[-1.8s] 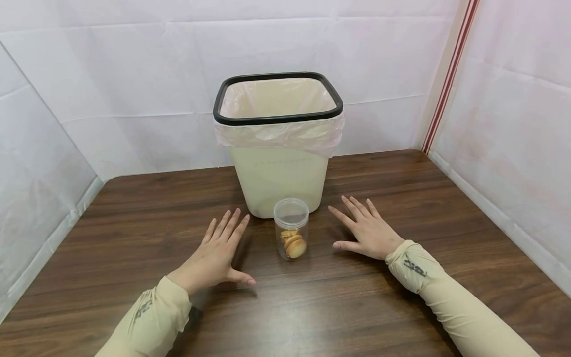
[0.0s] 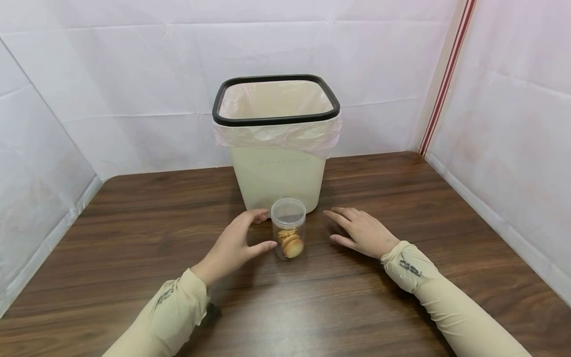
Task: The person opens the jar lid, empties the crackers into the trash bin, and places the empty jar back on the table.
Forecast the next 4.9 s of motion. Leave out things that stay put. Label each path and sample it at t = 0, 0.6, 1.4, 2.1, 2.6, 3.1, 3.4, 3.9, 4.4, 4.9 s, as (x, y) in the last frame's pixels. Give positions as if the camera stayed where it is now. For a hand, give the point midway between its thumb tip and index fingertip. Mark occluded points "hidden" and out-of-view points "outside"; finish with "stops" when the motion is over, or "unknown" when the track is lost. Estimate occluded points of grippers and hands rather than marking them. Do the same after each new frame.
left hand: (267, 225) (272, 220) (277, 222) (281, 222) stops

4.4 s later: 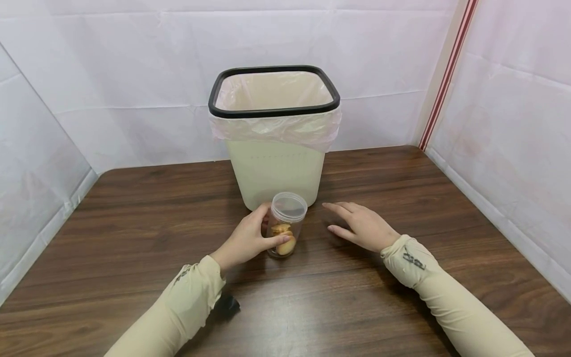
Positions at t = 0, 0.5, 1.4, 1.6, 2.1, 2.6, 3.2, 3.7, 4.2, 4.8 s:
clear round jar lid: (289, 205) (290, 205) (295, 208) (295, 208) (298, 210) (301, 212) (302, 214) (304, 216) stops

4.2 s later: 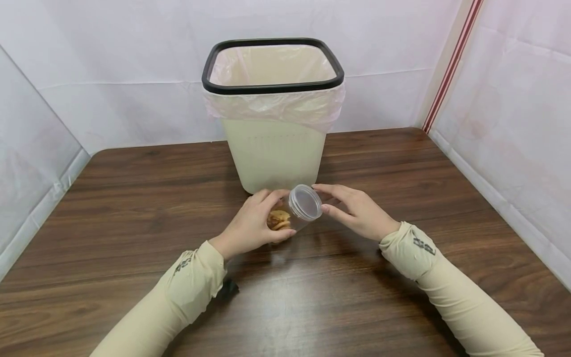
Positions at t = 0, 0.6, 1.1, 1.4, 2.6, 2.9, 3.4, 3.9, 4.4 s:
right hand: (310, 197) (308, 197) (305, 199) (303, 200) (303, 203) stops

